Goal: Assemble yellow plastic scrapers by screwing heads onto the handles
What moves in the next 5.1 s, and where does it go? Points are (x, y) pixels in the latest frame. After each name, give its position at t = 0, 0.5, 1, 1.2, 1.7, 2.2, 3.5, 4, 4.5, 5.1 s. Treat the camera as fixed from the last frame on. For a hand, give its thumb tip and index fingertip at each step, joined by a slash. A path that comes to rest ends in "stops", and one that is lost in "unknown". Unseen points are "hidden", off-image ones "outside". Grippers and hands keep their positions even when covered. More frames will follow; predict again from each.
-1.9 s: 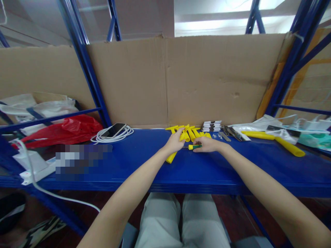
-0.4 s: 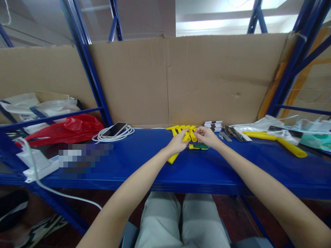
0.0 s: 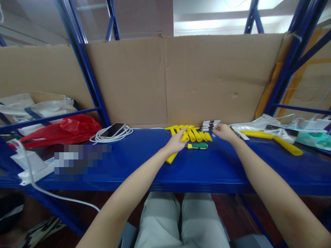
yellow T-shaped scraper handle: (176, 147) (177, 148) (191, 143) (202, 140) (208, 135) (178, 134) (178, 141) stops
thin metal scraper blade: hidden hidden hidden hidden hidden hidden (206, 138) (224, 130) (224, 134) (224, 135)
left hand: (186, 141)/(187, 129) (186, 141)/(187, 129) (198, 139)/(198, 128) (211, 135)/(212, 128) (214, 131)/(215, 130) (184, 129)/(188, 118) (183, 140)/(195, 134) stops
right hand: (214, 131)/(214, 132) (221, 138)/(221, 140) (223, 132)/(223, 134) (224, 132)/(224, 132) (225, 132)/(225, 132) (220, 138)/(214, 139) (198, 136)/(203, 138) (222, 130)/(223, 134) (223, 133)/(226, 134) (221, 132)/(226, 129)

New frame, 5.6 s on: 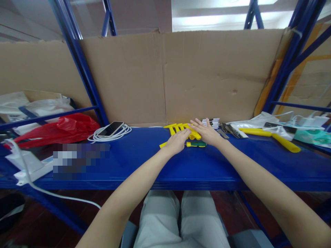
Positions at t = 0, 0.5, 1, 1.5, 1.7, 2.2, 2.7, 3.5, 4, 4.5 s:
yellow T-shaped scraper handle: (178, 139) (178, 139) (177, 140) (174, 140) (173, 140) (174, 140) (176, 139) (193, 133) (165, 130) (167, 132)
small yellow clamp plate: hidden hidden (199, 129) (206, 130) (204, 134) hidden hidden hidden (201, 134) (201, 134)
left hand: (183, 139)/(192, 133) (184, 139)/(193, 134) (183, 139)/(190, 133) (180, 138)/(187, 131) (180, 138)/(187, 131) (181, 138)/(188, 131) (182, 137)/(189, 130) (189, 140)/(191, 130) (168, 131)/(167, 126) (175, 136)/(170, 132)
right hand: (199, 132)/(188, 125) (199, 133)/(188, 129) (202, 131)/(194, 131) (207, 131)/(209, 126) (206, 131)/(206, 127) (199, 129)/(196, 128) (195, 131)/(192, 127) (209, 126)/(208, 122) stops

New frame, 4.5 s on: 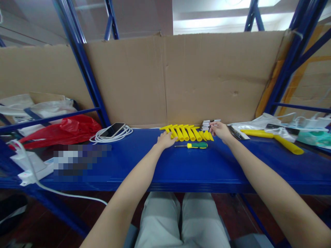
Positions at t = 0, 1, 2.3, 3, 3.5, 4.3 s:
yellow T-shaped scraper: (286, 143) (286, 143) (282, 141) (230, 100) (188, 125) (185, 127)
black and white packaging card: (276, 130) (276, 130) (276, 130) (226, 88) (184, 123) (185, 122)
left hand: (176, 137)/(171, 133) (174, 139)/(173, 134) (181, 137)/(181, 132) (179, 128)/(173, 118) (177, 126)/(180, 125) (183, 124)/(184, 121)
right hand: (210, 126)/(209, 125) (210, 128)/(208, 126) (273, 144)/(284, 138) (229, 111)/(234, 102) (196, 132)/(194, 121) (193, 125)/(190, 124)

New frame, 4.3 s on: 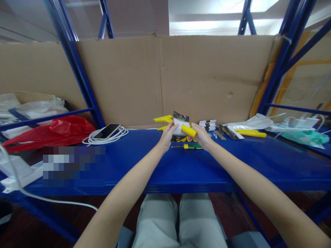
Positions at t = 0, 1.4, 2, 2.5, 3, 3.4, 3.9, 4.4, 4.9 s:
green and yellow screwdriver: (188, 146) (188, 146) (188, 146) (188, 146) (188, 146) (188, 146) (189, 146) (194, 133) (194, 133)
yellow T-shaped scraper: (181, 127) (161, 129) (167, 131) (168, 131) (169, 133) (167, 137) (165, 140) (165, 142) (167, 142)
black and white packaging card: (181, 123) (182, 133) (208, 114) stops
left hand: (179, 124)/(180, 122) (169, 127)/(164, 122) (172, 129)/(167, 121) (174, 129)/(165, 121) (173, 128)/(169, 121) (172, 131)/(174, 129) (172, 133)/(173, 135) (171, 137)/(171, 138) (173, 138)/(173, 139)
right hand: (189, 125)/(186, 125) (188, 129)/(190, 131) (215, 115)/(216, 114) unknown

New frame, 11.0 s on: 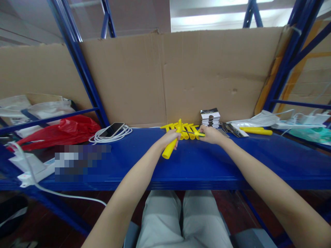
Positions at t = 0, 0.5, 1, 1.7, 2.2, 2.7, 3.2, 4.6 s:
right hand: (200, 137)/(199, 132) (199, 136)/(199, 132) (200, 136)/(199, 131) (199, 135)/(200, 134) (200, 135)/(201, 135) (199, 138)/(199, 138) (198, 138)/(199, 139) (187, 138)/(185, 140)

